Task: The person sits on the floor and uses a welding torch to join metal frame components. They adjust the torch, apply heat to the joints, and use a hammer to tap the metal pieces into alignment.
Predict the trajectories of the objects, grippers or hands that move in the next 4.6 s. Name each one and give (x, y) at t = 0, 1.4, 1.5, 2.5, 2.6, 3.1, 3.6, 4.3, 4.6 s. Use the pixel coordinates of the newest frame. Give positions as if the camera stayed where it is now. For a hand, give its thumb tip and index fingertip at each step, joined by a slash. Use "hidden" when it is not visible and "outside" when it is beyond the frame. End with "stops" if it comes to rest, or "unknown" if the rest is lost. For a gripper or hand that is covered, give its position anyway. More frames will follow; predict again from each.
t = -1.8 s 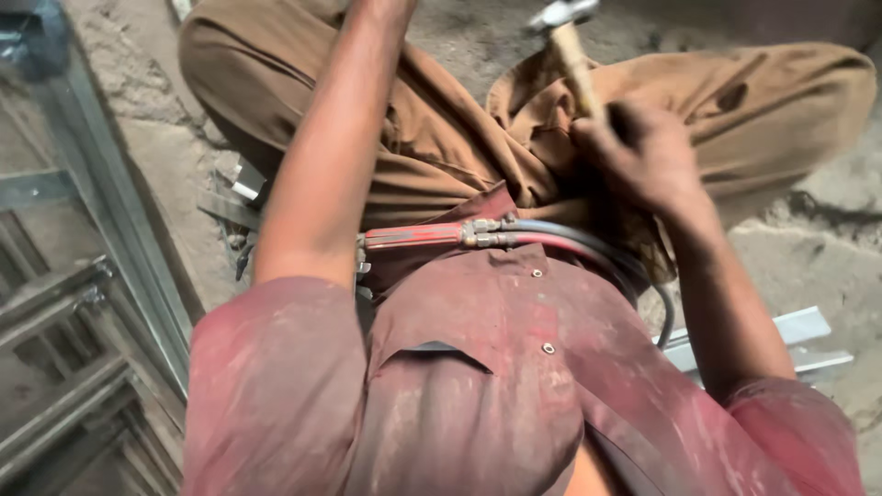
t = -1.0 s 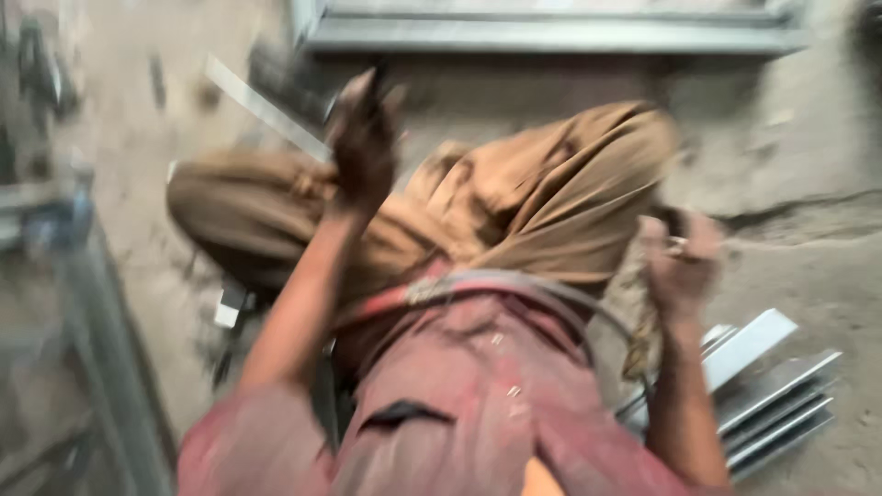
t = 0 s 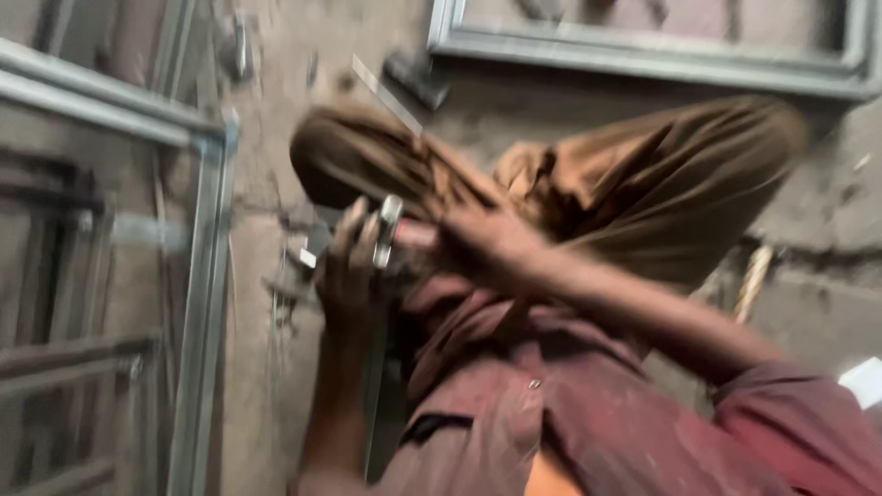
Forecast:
red-handled welding torch with hoses: (402, 234) (537, 150) (537, 149) (541, 160) (539, 156) (538, 157) (541, 156) (552, 125) (552, 128)
steel spark lighter with orange grip: hidden (513, 148) (515, 140) (477, 142) (476, 138) (485, 128) (487, 134) (492, 112) (492, 112)
left hand: (400, 248)/(369, 224) (511, 166)/(515, 134) (512, 161)/(516, 128) (479, 183)/(490, 162) (485, 190)/(489, 159) (501, 162)/(500, 150) (508, 170)/(509, 152) (532, 139)/(526, 107) (530, 141)/(530, 112)
right hand: (454, 216)/(438, 230) (554, 144)/(535, 172) (555, 144)/(533, 171) (549, 155)/(536, 190) (545, 149)/(532, 186) (546, 151)/(534, 187) (548, 147)/(531, 179) (600, 110)/(553, 176) (599, 113)/(549, 175)

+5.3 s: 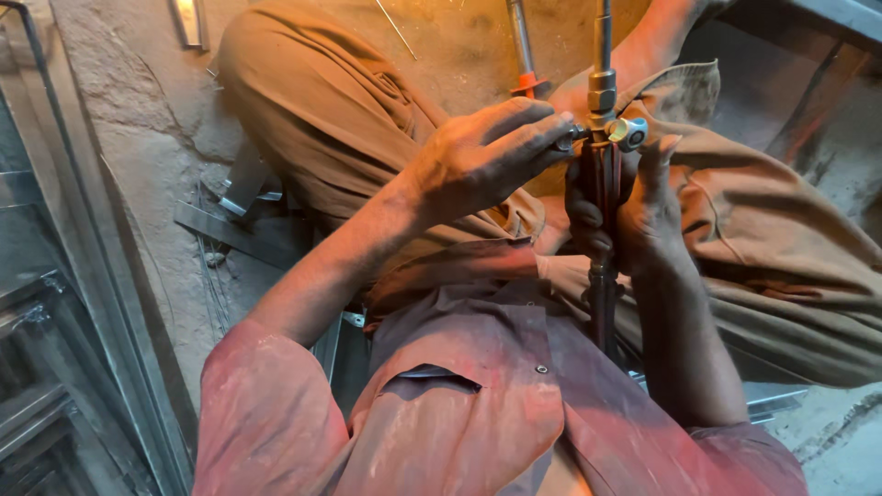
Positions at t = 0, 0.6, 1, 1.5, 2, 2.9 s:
red-handled welding torch with hoses: (601, 165) (597, 168) (575, 180) (571, 186) (569, 185) (605, 162)
left hand: (555, 159)/(567, 117) (561, 164)/(576, 122) (593, 168)/(595, 143) (581, 181)/(581, 150) (587, 174)/(599, 142) (564, 164)/(558, 112)
right hand: (682, 142)/(572, 175) (676, 148)/(571, 174) (638, 166)/(555, 189) (627, 167)/(548, 191) (637, 173)/(552, 194) (691, 158)/(576, 179)

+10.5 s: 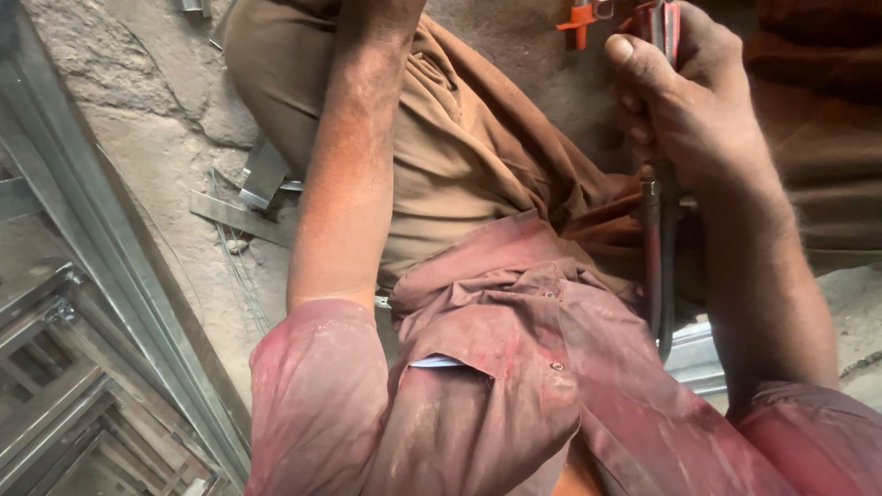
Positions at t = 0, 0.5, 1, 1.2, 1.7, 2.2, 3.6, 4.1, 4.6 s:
wooden-handled hammer: hidden hidden hidden hidden hidden hidden outside (729, 273) (810, 312)
red-handled welding torch with hoses: (659, 25) (659, 22) (655, 22) (652, 22) (652, 23) (647, 24) (630, 229) (522, 314) (351, 409)
thin filler rod: hidden hidden hidden hidden hidden hidden hidden (348, 349) outside
right hand: (613, 41)/(630, 49) (613, 42)/(627, 48) (613, 40)/(622, 46) (610, 38)/(611, 40) (614, 38)/(611, 43) (609, 38)/(604, 42) (611, 254)/(597, 200) (722, 244)/(756, 221) (812, 218)/outside

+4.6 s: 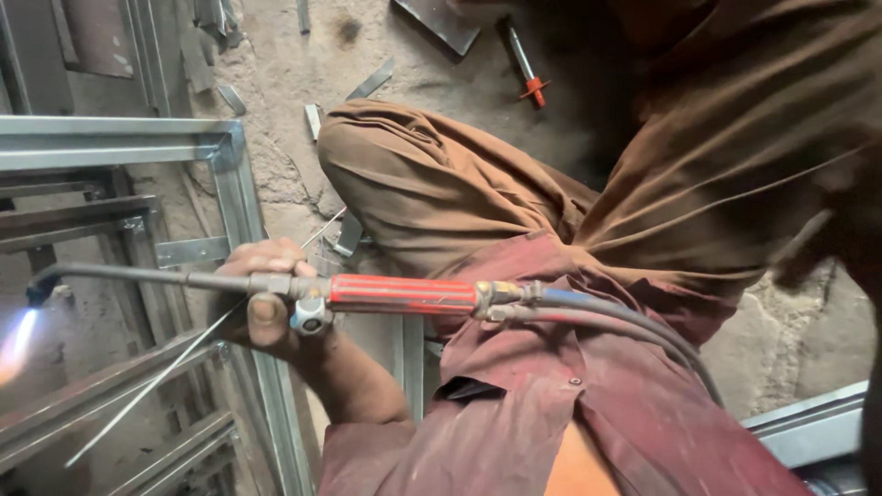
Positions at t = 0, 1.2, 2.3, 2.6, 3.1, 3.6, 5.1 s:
wooden-handled hammer: (806, 237) (515, 25) (864, 425) (864, 425) (864, 425) hidden hidden
red-handled welding torch with hoses: (351, 293) (328, 327) (524, 90) (829, 188) outside outside outside
thin filler rod: (209, 331) (229, 367) outside outside outside outside outside
left hand: (264, 301)/(274, 263) (253, 345)/(265, 316) (448, 12)/(457, 6) outside/(881, 100) outside outside outside
right hand: (794, 170)/(824, 94) (503, 31)/(510, 19) outside (743, 311)/(739, 224) outside outside outside

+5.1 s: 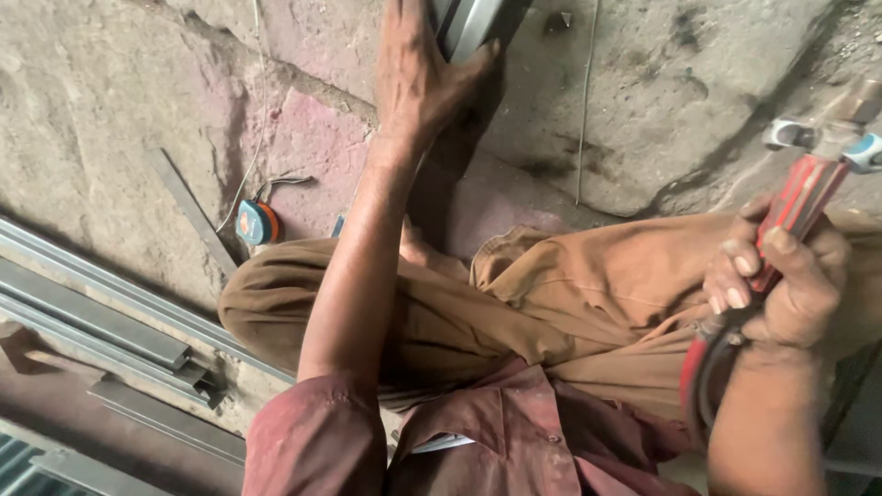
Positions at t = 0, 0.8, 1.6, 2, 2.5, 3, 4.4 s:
red-handled welding torch with hoses: (813, 179) (750, 145) (653, 157) (645, 164) (640, 162) stops
thin filler rod: (587, 90) (579, 93) (560, 103) (355, 102) (368, 67) (382, 48) (378, 46)
left hand: (488, 45)/outside (578, 124)/(554, 113) (549, 163)/(530, 143) (392, 80)/(396, 47) (421, 31)/(415, 13) (425, 29)/(417, 7) (419, 32)/(413, 7)
right hand: (784, 236)/(758, 227) (714, 202)/(698, 185) (644, 213)/(637, 218) (634, 212)/(627, 210) (634, 207)/(629, 213) (633, 208)/(633, 216) (627, 209)/(630, 215)

